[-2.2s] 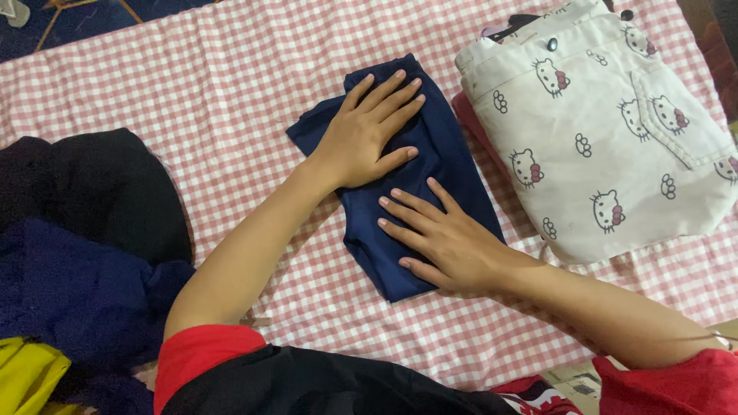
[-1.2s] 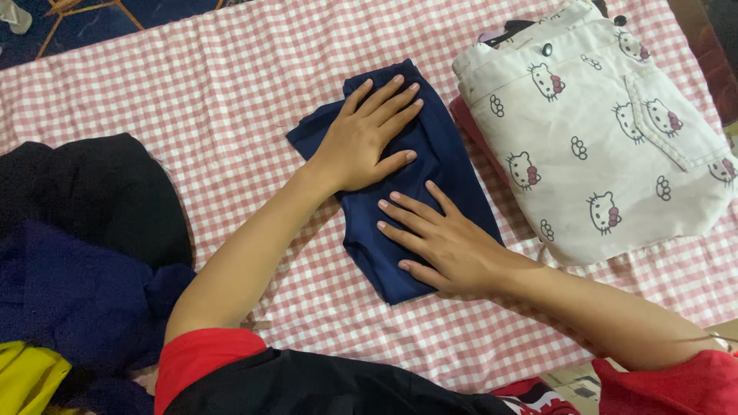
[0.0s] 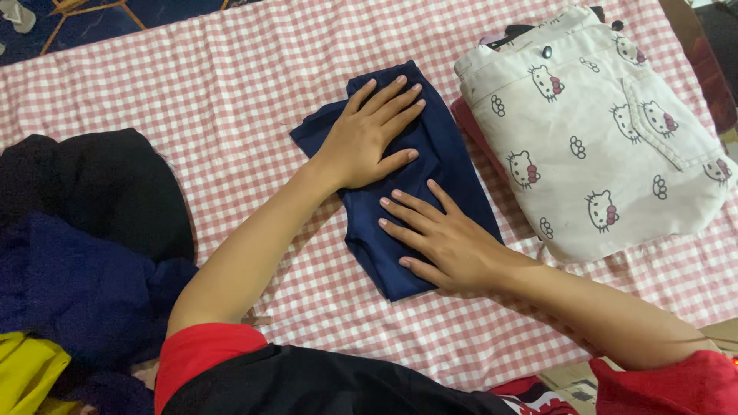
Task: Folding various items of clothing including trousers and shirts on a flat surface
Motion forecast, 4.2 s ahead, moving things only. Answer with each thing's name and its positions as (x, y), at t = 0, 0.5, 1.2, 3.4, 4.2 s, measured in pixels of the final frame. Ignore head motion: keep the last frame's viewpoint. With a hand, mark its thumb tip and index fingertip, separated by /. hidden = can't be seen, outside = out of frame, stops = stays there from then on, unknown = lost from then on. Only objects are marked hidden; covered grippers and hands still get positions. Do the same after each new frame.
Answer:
folded blue trousers: (405, 182) (403, 186) (427, 198) (416, 302) (416, 302)
navy leggings: (83, 294) (83, 294) (83, 294) (485, 117) (373, 173)
left hand: (418, 151)/(426, 104) (410, 120)/(389, 65) (433, 116)/(415, 63) outside (393, 364)/(362, 276)
right hand: (400, 262)/(378, 224) (472, 288)/(454, 261) (474, 317)/(469, 267) (577, 142)/(577, 101) (409, 228)/(406, 104)

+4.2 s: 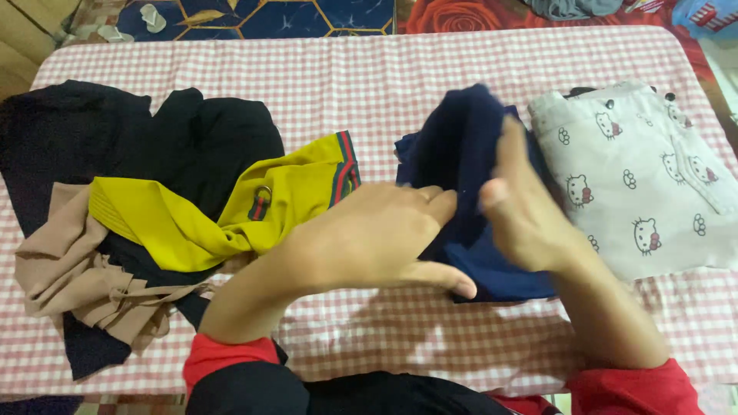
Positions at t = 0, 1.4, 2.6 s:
left hand: (465, 280)/(448, 216) (451, 140)/(427, 87) (442, 133)/(404, 113)
right hand: (494, 184)/(499, 107) (491, 154)/(488, 132) (517, 178)/(507, 137)

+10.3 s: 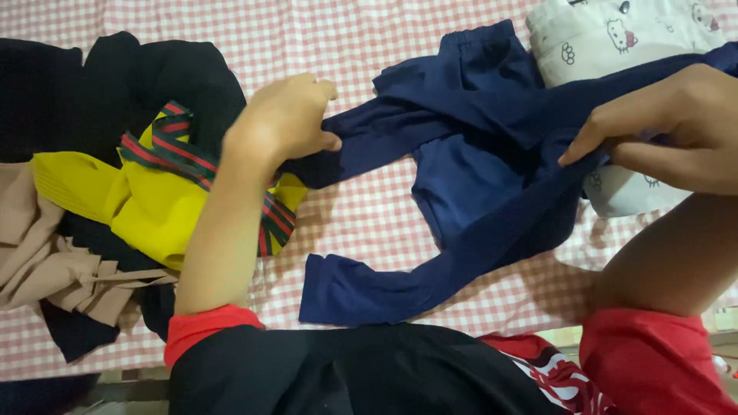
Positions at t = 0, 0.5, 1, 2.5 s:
navy leggings: (530, 144) (539, 139) (527, 138) (509, 130)
left hand: (341, 152)/(327, 113) (324, 60)/(330, 68) (277, 140)/(286, 138) (224, 98)/(202, 75)
right hand: (606, 144)/(565, 167) (618, 145)/(570, 169) (601, 140)/(558, 162) (604, 130)/(556, 153)

